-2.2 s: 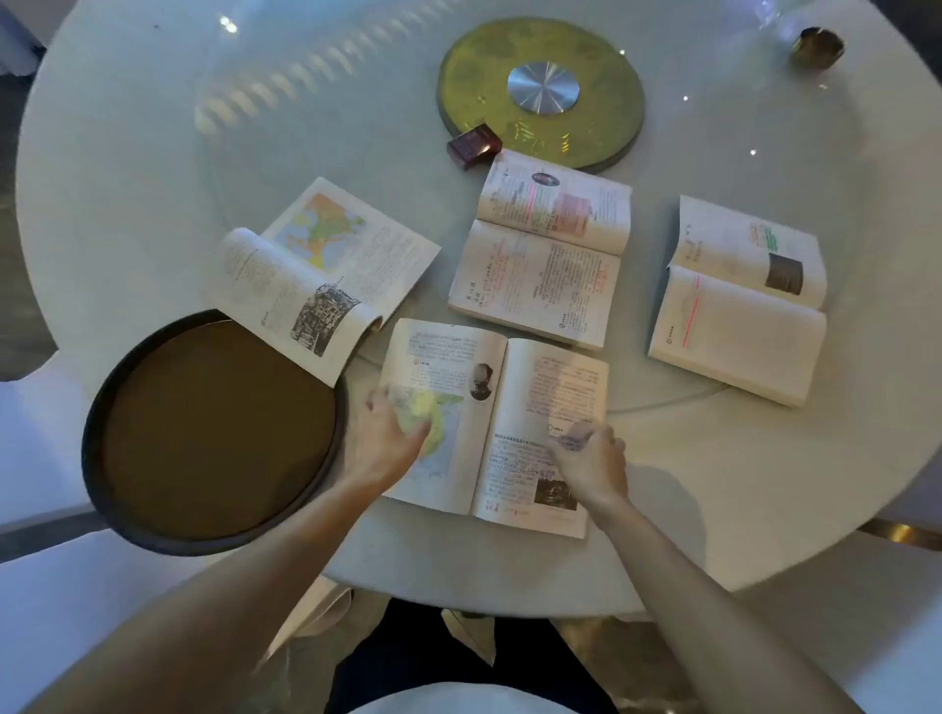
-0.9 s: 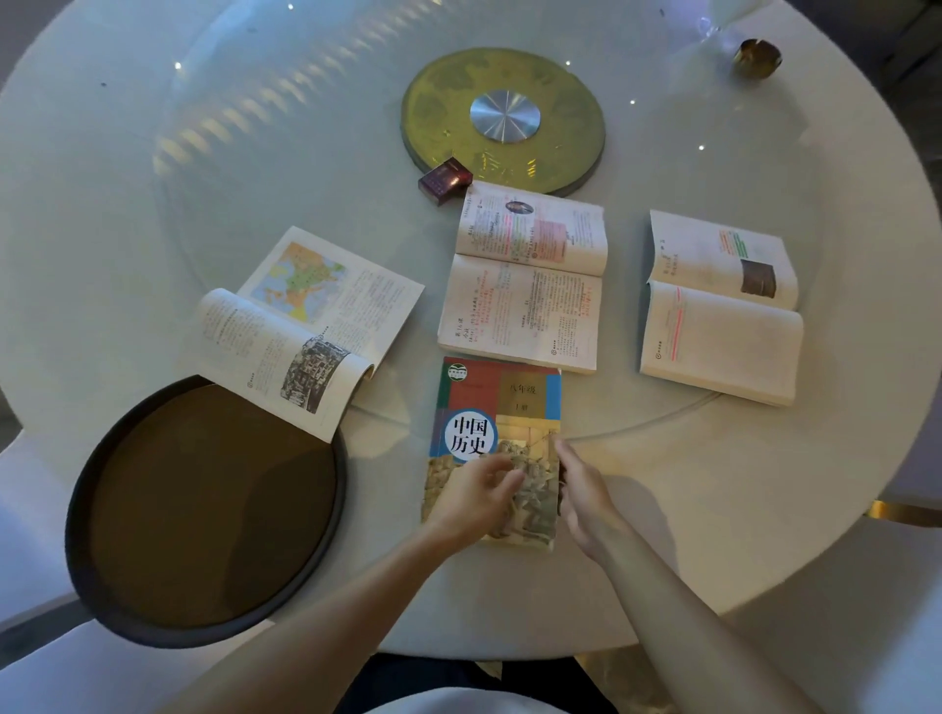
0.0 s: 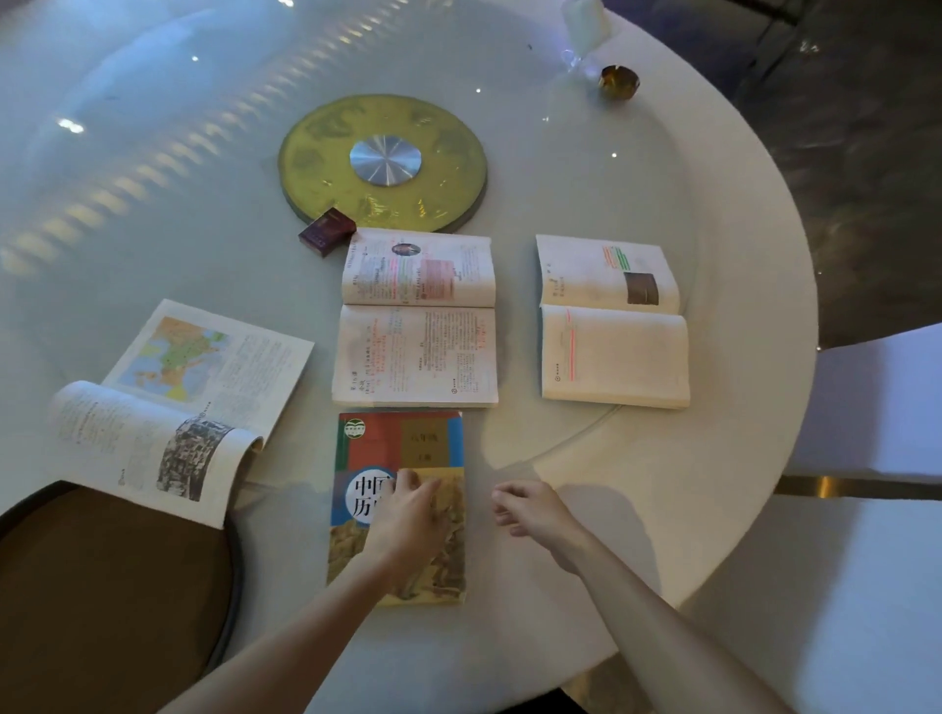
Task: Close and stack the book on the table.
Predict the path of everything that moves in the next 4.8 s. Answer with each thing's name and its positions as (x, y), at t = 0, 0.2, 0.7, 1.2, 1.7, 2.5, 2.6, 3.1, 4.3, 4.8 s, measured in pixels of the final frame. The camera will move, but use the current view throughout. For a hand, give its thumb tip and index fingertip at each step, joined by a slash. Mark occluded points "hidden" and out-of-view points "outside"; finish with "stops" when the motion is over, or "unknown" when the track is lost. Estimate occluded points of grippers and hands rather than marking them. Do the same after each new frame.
Chinese history textbook with ochre painting cover: (397, 505) (399, 504) (404, 485) (404, 485) (404, 485) (404, 485) (404, 485) (404, 485) hidden hidden
Chinese history textbook with horse chariot cover: (612, 317) (612, 317) (612, 317) (613, 329) (610, 331) (595, 350) (600, 362) (593, 409) (407, 517) (408, 481)
left hand: (443, 510)/(442, 482) (469, 486)/(458, 459) (566, 345)/(536, 331) (560, 341)/(556, 354) (545, 311)/(550, 325) (592, 374)/(580, 389) (592, 377)/(584, 391) (541, 391)/(541, 392) (341, 517)/(336, 523) (341, 476)/(338, 489)
right hand: (496, 493)/(488, 500) (515, 470)/(509, 474) (641, 346)/(643, 349) (682, 356)/(688, 352) (692, 339)/(685, 334) (628, 325)/(642, 306) (636, 341)/(654, 328) (631, 422)/(628, 436) (464, 502)/(473, 523) (467, 470)/(469, 480)

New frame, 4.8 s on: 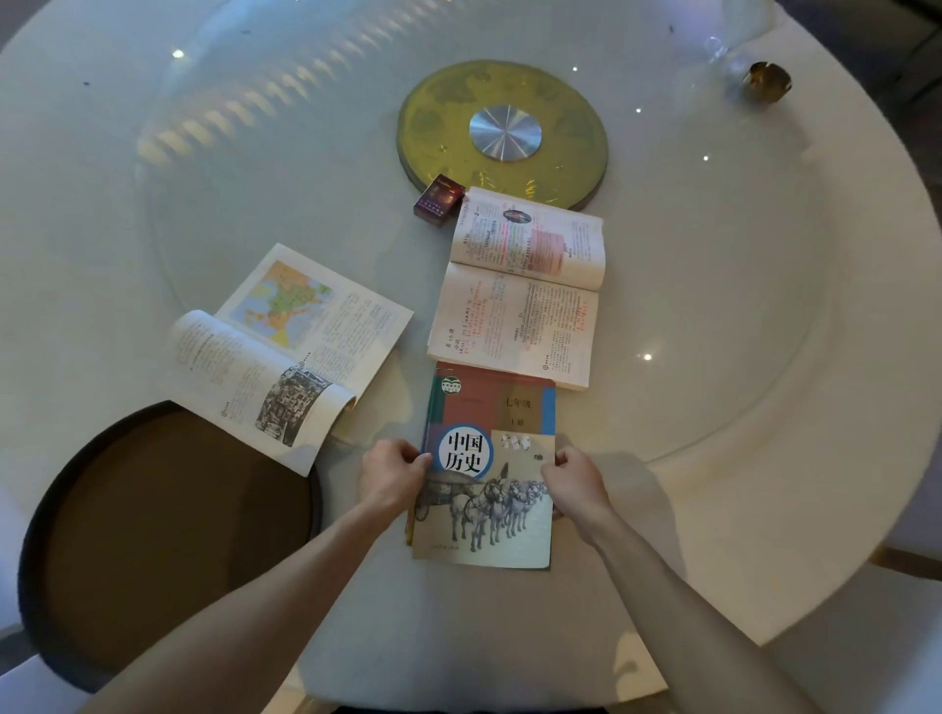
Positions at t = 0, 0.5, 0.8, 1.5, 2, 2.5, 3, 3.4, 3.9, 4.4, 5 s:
Chinese history textbook with horse chariot cover: (487, 468) (488, 437) (488, 437) (488, 437) (488, 437) (488, 437) (488, 437) (488, 437) (488, 437) (488, 437) hidden
world history textbook with warship cover: (521, 284) (521, 284) (521, 284) (537, 248) (553, 279) (578, 297) (562, 304) (592, 307) (622, 318) (536, 408) (500, 434)
left hand: (427, 452)/(421, 463) (432, 418)/(431, 427) (445, 340)/(423, 333) (467, 267)/(459, 272) (482, 285)/(469, 284) (499, 262)/(511, 269) (510, 293)/(505, 306) (548, 272)/(533, 274) (602, 280)/(598, 277) (494, 371)/(491, 363) (443, 426)/(443, 411)
right hand: (551, 471)/(550, 481) (551, 427)/(555, 441) (573, 343)/(576, 350) (595, 269)/(595, 283) (621, 315)/(618, 313) (638, 330)/(631, 332) (609, 288)/(621, 272) (633, 315)/(662, 312) (656, 327)/(654, 347) (573, 400)/(564, 406) (548, 441)/(549, 454)

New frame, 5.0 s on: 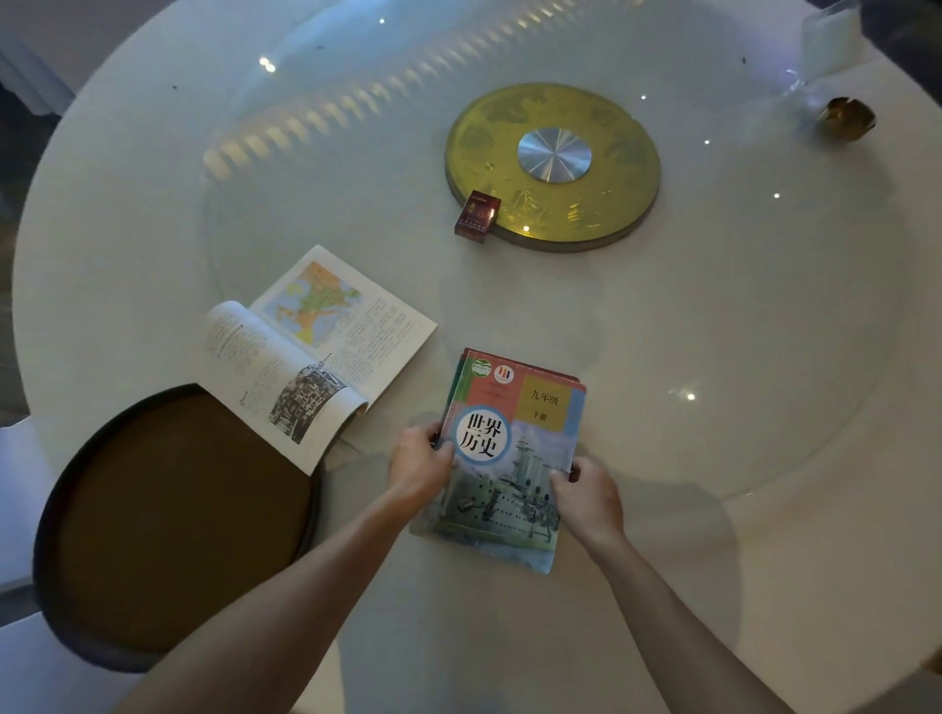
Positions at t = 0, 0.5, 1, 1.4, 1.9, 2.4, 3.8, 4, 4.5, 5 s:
world history textbook with warship cover: (509, 459) (510, 451) (509, 450) (511, 426) (518, 418) (518, 418) (518, 418) hidden hidden hidden
world history textbook with plain tan cover: (311, 355) (311, 355) (311, 355) (311, 355) (316, 355) (281, 360) (475, 389) (504, 424) stops
left hand: (450, 443)/(453, 427) (461, 432)/(460, 415) (463, 446)/(461, 429) (472, 423)/(468, 412) (335, 405)/(351, 419) (256, 419)/(261, 419) (404, 388)/(423, 386) (440, 432)/(451, 433) (445, 431)/(443, 420) (445, 408)/(448, 394)
right hand: (558, 474)/(558, 488) (560, 464)/(563, 487) (558, 460)/(557, 477) (564, 435)/(565, 449) (414, 381)/(424, 348) (378, 384)/(405, 365) (523, 409)/(523, 407) (555, 434)/(558, 437) (572, 447)/(572, 458) (571, 447)/(569, 455)

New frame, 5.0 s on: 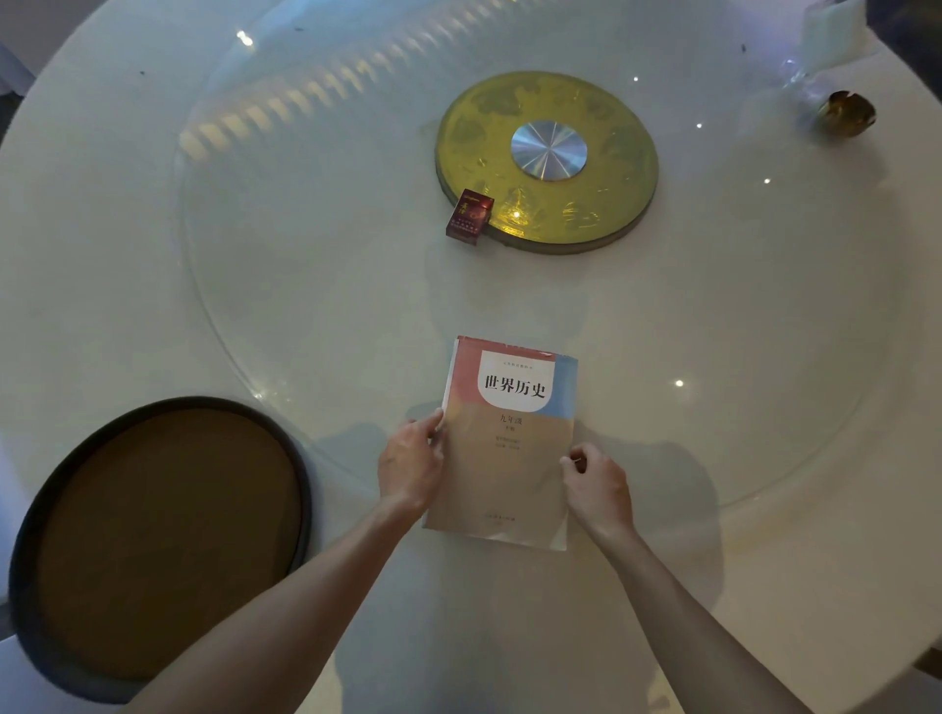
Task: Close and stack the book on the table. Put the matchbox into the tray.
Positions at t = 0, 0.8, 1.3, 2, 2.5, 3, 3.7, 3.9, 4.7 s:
world history textbook with plain tan cover: (503, 442) (503, 437) (514, 407) (517, 395) stops
small red matchbox: (469, 216) (469, 216) (469, 216) (469, 216) (469, 216) (475, 208) (500, 252) (483, 265) (256, 462)
left hand: (440, 423)/(443, 407) (441, 418)/(450, 420) (459, 387)/(469, 395) (476, 330)/(453, 318) (497, 241)/(452, 223) (495, 206)/(456, 221) (489, 262)/(481, 242) (469, 279)/(460, 255) (236, 487)/(216, 463)
right hand: (569, 461)/(566, 467) (561, 438)/(559, 462) (570, 407)/(567, 428) (576, 391)/(590, 390) (596, 381)/(601, 376) (537, 261)/(549, 254) (510, 269)/(509, 263) (498, 278)/(498, 273) (264, 475)/(265, 468)

